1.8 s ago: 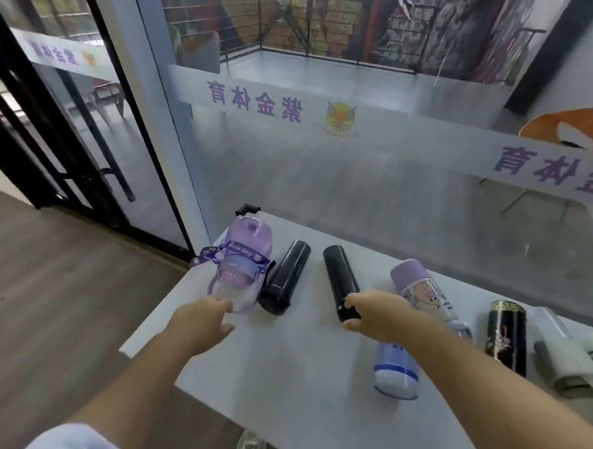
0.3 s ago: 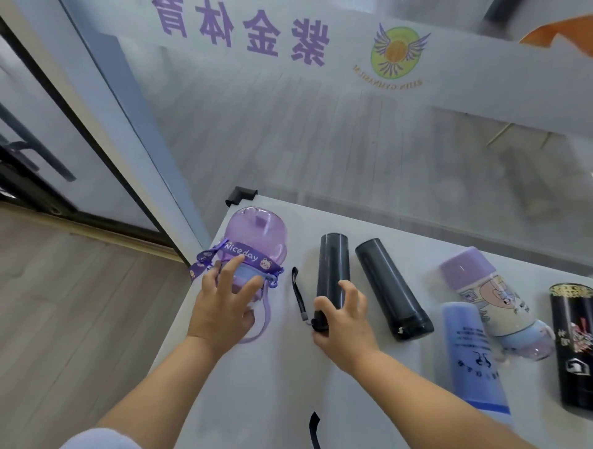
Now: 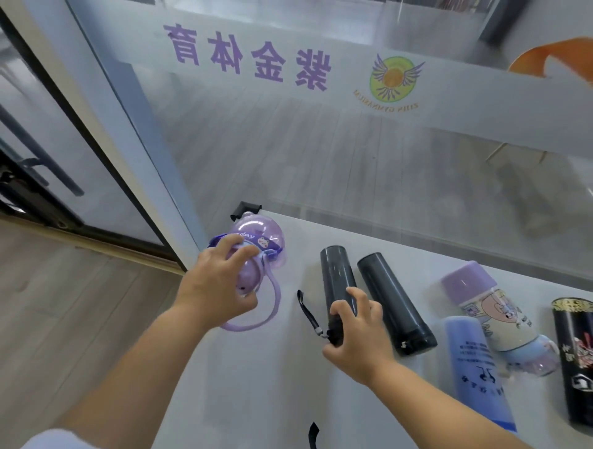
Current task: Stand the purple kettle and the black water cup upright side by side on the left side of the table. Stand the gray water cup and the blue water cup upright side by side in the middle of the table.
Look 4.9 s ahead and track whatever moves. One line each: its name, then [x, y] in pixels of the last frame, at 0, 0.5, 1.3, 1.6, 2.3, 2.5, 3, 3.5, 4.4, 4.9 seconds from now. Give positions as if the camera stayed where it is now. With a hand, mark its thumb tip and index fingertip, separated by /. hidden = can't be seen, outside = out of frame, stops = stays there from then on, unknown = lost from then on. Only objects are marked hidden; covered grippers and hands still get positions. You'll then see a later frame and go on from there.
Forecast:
purple kettle with strap: [256, 252] [271, 242] [269, 246] [246, 237] stops
black water cup with wrist strap: [339, 289] [342, 253] [348, 250] [358, 241] stops
dark gray water cup with black lid: [397, 303] [397, 303] [397, 303] [397, 303] [398, 300] [396, 299] [419, 310] [406, 285] [391, 288] [391, 288]
pale blue water cup with blue band: [477, 372] [477, 372] [477, 372] [477, 372] [467, 373] [462, 369] [480, 366] [495, 359] [509, 367] [520, 368]
left hand: [251, 295]/[256, 254] [270, 235]/[283, 205] [277, 213]/[279, 199] [298, 239]/[297, 228] [379, 356]/[418, 331] [400, 338]/[440, 316] [433, 349]/[441, 303] [425, 313]/[412, 260] [385, 346]/[368, 323] outside/[572, 328]
right hand: [330, 342]/[332, 316] [338, 265]/[339, 233] [344, 224]/[358, 203] [391, 242]/[395, 229] [475, 408]/[503, 376] [467, 411]/[504, 384] [499, 413]/[529, 384] [509, 370]/[529, 318] [533, 366]/[543, 327] outside

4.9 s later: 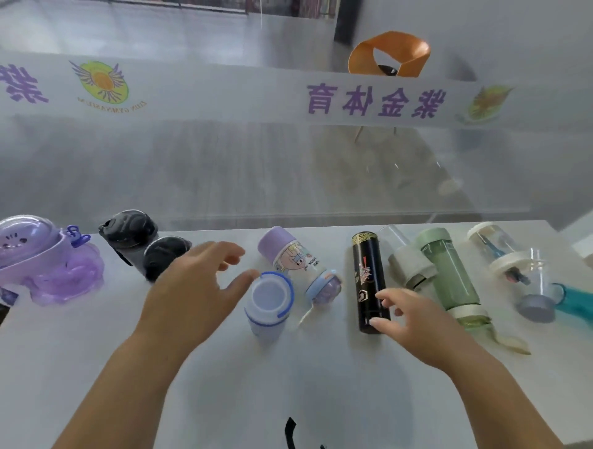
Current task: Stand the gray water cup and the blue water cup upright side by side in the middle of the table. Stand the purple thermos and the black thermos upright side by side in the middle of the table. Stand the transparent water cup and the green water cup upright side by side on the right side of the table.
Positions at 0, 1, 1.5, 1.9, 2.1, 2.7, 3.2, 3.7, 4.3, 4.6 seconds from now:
purple cartoon thermos: [298, 264] [298, 257] [312, 271] [323, 273] [341, 270] [347, 290] [346, 288] [346, 292] [339, 288] [339, 288]
black thermos with gold trim: [370, 280] [366, 279] [384, 287] [389, 288] [398, 283] [410, 263] [377, 258] [381, 259] [380, 252] [380, 252]
left hand: [254, 271]/[243, 255] [333, 299]/[336, 265] [340, 350]/[339, 311] [351, 321]/[350, 297] [369, 297]/[364, 274] [383, 273]/[357, 243] [375, 283]/[357, 250] [374, 275]/[357, 251] [408, 342]/[393, 323] [423, 348]/[408, 328]
right hand: [368, 319]/[370, 295] [364, 312]/[383, 304] [400, 325]/[409, 321] [415, 329]/[424, 319] [428, 314]/[434, 296] [436, 263]/[443, 235] [388, 246]/[375, 208] [394, 249]/[383, 212] [482, 344]/[477, 318] [505, 345]/[508, 333]

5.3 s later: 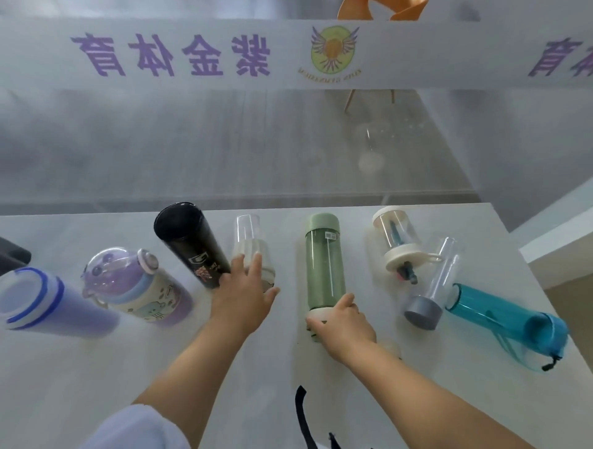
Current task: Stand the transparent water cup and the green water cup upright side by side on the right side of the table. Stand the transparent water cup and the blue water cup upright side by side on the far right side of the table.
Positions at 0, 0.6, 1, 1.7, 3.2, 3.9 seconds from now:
transparent cup with beige sleeve and lid: [251, 250] [269, 250] [274, 265] [266, 272] [262, 278] [262, 278]
green water bottle: [325, 270] [343, 274] [351, 256] [325, 217] [327, 208] [327, 208]
teal blue water bottle: [508, 319] [508, 319] [508, 319] [508, 319] [508, 319] [489, 315]
left hand: [277, 285]/[255, 250] [289, 285]/[273, 263] [280, 278]/[265, 249] [282, 274]/[263, 241] [366, 340]/[360, 321] [442, 266]/[423, 235]
right hand: [312, 316]/[348, 299] [350, 322]/[374, 305] [356, 289]/[389, 252] [312, 195]/[324, 165] [450, 340]/[457, 327] [522, 324]/[528, 292]

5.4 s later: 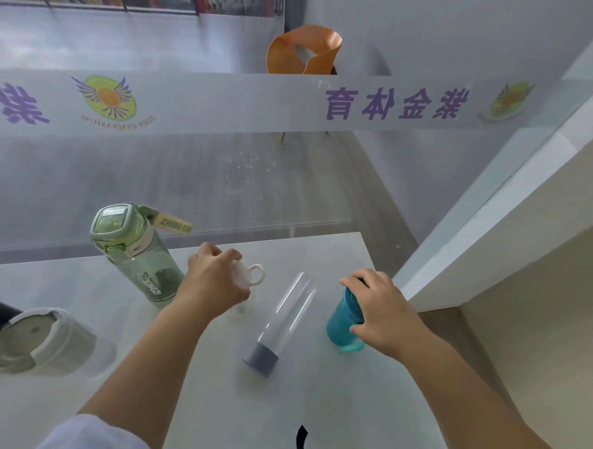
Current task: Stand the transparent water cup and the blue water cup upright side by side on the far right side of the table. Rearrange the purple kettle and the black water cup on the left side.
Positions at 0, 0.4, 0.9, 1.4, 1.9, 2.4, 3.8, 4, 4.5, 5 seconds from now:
slim clear bottle with gray cap: [282, 324] [282, 324] [282, 324] [283, 329] [218, 345] [228, 337] [198, 369] [198, 369] hidden hidden
teal blue water bottle: [346, 318] [345, 318] [358, 309] [358, 309] [358, 309] [358, 309] [358, 309] hidden hidden hidden
left hand: [247, 284]/[240, 256] [249, 286]/[241, 266] [264, 313]/[254, 302] [259, 375]/[249, 349] [230, 366]/[211, 317] [242, 356]/[225, 311] outside outside outside outside
right hand: [353, 320]/[339, 277] [329, 320]/[331, 278] [340, 300]/[343, 284] [296, 381]/[294, 346] [287, 390]/[288, 356] [294, 386]/[294, 354] outside outside outside outside

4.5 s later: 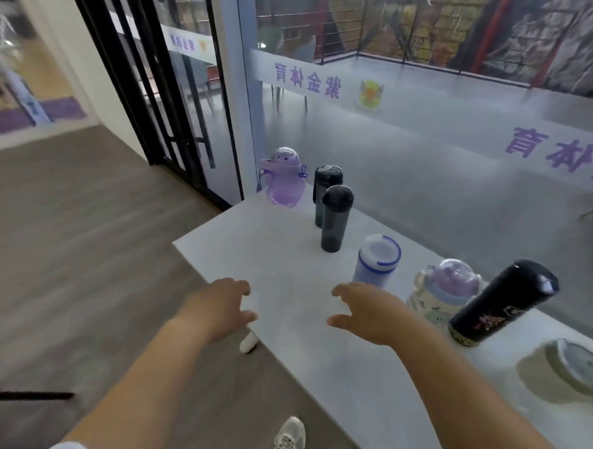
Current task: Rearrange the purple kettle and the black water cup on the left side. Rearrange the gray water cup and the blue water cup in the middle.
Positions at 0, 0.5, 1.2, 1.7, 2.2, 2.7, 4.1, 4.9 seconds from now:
purple kettle with strap: [284, 178] [284, 178] [287, 181] [292, 184] [307, 179] [307, 181] [298, 177] [298, 177]
black water cup with wrist strap: [325, 188] [325, 188] [319, 185] [322, 186] [331, 178] [333, 179] stops
dark gray water cup with black lid: [335, 218] [335, 218] [335, 218] [335, 218] [335, 218] [335, 218] [340, 219] [364, 201]
pale blue water cup with blue band: [376, 261] [376, 261] [376, 261] hidden hidden hidden [373, 266] [399, 224]
left hand: [260, 312]/[252, 289] [262, 194]/[257, 185] [290, 163]/[293, 146] [294, 163]/[304, 148] [308, 156]/[319, 140] [305, 158]/[317, 141] [340, 208]/[361, 191] [366, 189]/[385, 171]
right hand: [327, 319]/[332, 290] [306, 190]/[312, 177] [321, 179]/[322, 159] [319, 173]/[330, 165] [327, 162]/[342, 162] [324, 158]/[347, 157] [361, 247]/[382, 228] [394, 204]/[411, 196]

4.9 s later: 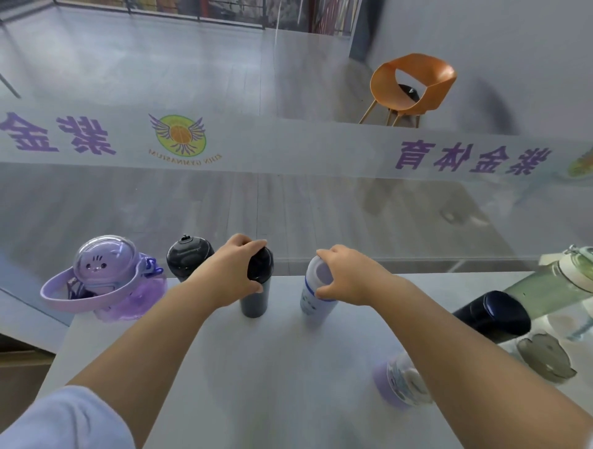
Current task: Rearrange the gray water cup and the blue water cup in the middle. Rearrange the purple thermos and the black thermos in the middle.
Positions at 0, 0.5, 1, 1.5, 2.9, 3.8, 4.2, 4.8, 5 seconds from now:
pale blue water cup with blue band: [318, 289] [317, 276] [324, 275] [326, 268] stops
purple cartoon thermos: [404, 381] [404, 381] [404, 381] [404, 381] [513, 380] [459, 281] [461, 283] [466, 287] [476, 293]
black thermos with gold trim: [491, 318] [491, 318] [491, 318] [491, 318] [493, 332] [470, 275] [474, 278] [479, 282] [486, 284]
left hand: [264, 283]/[267, 237] [266, 275]/[269, 229] [273, 274]/[272, 234] [342, 320]/[336, 297] [467, 353]/[441, 311] [429, 267]/[405, 233] [430, 271]/[409, 239] [433, 277]/[409, 236] [435, 273]/[412, 242]
right hand: [317, 288]/[320, 256] [313, 271]/[316, 235] [331, 270]/[330, 239] [437, 313]/[429, 272] [493, 328]/[473, 281] [469, 270]/[461, 245] [475, 272]/[462, 245] [478, 281]/[464, 246] [483, 271]/[472, 232]

